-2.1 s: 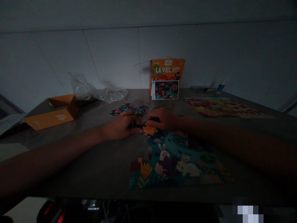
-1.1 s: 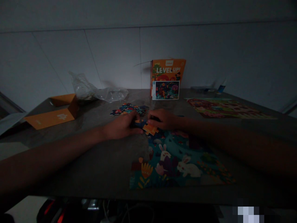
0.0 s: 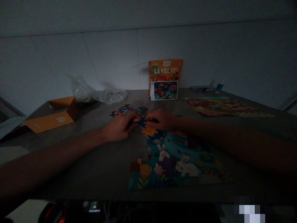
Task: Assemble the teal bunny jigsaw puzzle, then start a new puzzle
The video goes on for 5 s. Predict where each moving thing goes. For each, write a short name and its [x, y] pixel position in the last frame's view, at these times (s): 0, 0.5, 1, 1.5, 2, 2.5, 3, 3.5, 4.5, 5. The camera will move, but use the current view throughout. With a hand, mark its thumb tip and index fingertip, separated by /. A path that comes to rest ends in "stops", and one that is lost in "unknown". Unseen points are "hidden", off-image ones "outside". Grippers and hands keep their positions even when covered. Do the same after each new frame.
left hand: [137, 124]/[139, 123] [139, 130]/[143, 132] [139, 128]/[143, 114] [138, 126]/[140, 116] [138, 127]/[140, 121] [137, 128]/[140, 121] [138, 128]/[140, 122] [138, 129]/[141, 122] stops

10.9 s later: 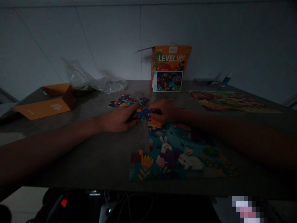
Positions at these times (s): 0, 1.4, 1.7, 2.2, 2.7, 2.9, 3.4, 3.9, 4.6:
dark blue jigsaw piece: [144, 115] [144, 114] [144, 115] [144, 114] [144, 115] [144, 115] [142, 114] [139, 114] [135, 108]
orange jigsaw piece: [155, 124] [155, 124] [155, 124] [155, 124] [155, 124] [155, 124] [155, 124] [154, 122] [153, 111]
left hand: [138, 121]/[141, 115] [138, 121]/[142, 114] [138, 121]/[141, 115] [138, 120]/[142, 115] [138, 116]/[142, 114] [138, 116]/[142, 114] [134, 115]/[139, 112] [131, 114]/[137, 112] [125, 108]/[133, 106]
right hand: [150, 115]/[151, 116] [150, 115]/[152, 116] [150, 115]/[152, 116] [150, 115]/[152, 116] [151, 116]/[151, 115] [151, 116]/[150, 116] [150, 124]/[150, 117] [152, 131]/[146, 120] [149, 116]/[146, 112]

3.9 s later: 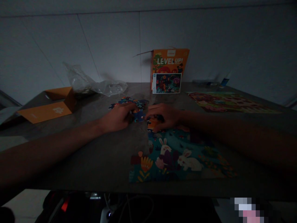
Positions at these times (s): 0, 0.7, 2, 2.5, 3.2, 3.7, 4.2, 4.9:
dark blue jigsaw piece: [139, 116] [135, 111] [146, 129] [145, 129] [142, 122] [144, 122] stops
orange jigsaw piece: [154, 125] [153, 113] stops
left hand: [131, 116]/[137, 114] [125, 111]/[133, 109] [138, 128]/[145, 129] [137, 129]/[143, 130] [136, 121]/[142, 121] [140, 123]/[142, 121] [140, 128]/[146, 124] [139, 125]/[142, 120]
right hand: [152, 133]/[146, 122] [148, 118]/[146, 115] [147, 117]/[147, 114] [147, 117]/[146, 114] [148, 117]/[146, 114] [146, 120]/[147, 114] [148, 116]/[146, 114] [149, 113]/[146, 114]

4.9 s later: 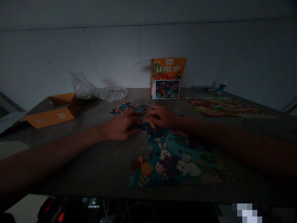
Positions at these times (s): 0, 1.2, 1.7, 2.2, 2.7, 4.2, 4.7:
orange jigsaw piece: [151, 118] [153, 120] [149, 116] [149, 123] [146, 121] [144, 118] [138, 130]
left hand: [139, 130]/[142, 125] [145, 128]/[148, 119] [145, 121]/[146, 108] [146, 127]/[148, 115] [145, 126]/[148, 112] [133, 118]/[142, 123] [133, 138]/[135, 129]
right hand: [149, 118]/[146, 119] [155, 111]/[146, 107] [157, 114]/[149, 116] [155, 115]/[151, 119] [156, 116]/[152, 120] [152, 119]/[145, 116] [152, 117]/[145, 116]

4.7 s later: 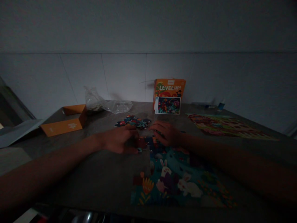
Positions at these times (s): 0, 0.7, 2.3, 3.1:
orange jigsaw piece: [141, 144] [144, 151] [118, 133] [117, 134]
left hand: [136, 152]/[138, 142] [140, 158]/[141, 148] [123, 130]/[120, 126] [123, 121]/[123, 121]

